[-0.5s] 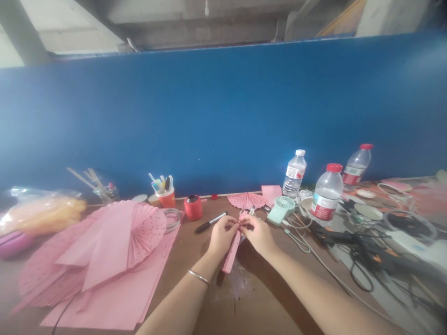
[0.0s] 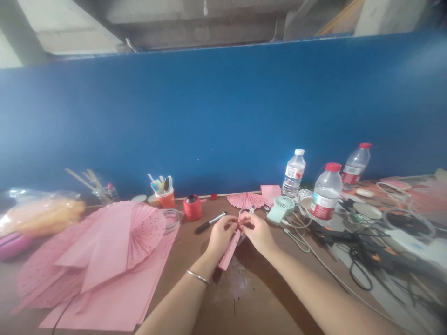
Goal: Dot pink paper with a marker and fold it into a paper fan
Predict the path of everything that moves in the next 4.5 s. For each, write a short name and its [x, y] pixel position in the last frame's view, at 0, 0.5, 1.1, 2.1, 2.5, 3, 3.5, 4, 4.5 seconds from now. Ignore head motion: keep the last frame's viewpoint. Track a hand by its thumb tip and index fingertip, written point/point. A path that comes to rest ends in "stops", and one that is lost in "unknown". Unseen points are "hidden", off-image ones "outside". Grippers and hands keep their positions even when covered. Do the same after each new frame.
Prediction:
left hand: [236, 224]/[239, 221] [237, 225]/[238, 226] [236, 226]/[238, 232] [237, 228]/[240, 226] [239, 229]/[241, 227] [241, 231]/[243, 232] [238, 230]/[242, 229] [244, 234]/[240, 236] [240, 230]/[240, 229]
right hand: [242, 226]/[240, 222] [242, 226]/[240, 221] [243, 226]/[242, 221] [244, 226]/[243, 221] [244, 228]/[243, 221] [247, 230]/[244, 223] [247, 229]/[246, 223] [246, 227]/[247, 222] [252, 219]/[251, 215]

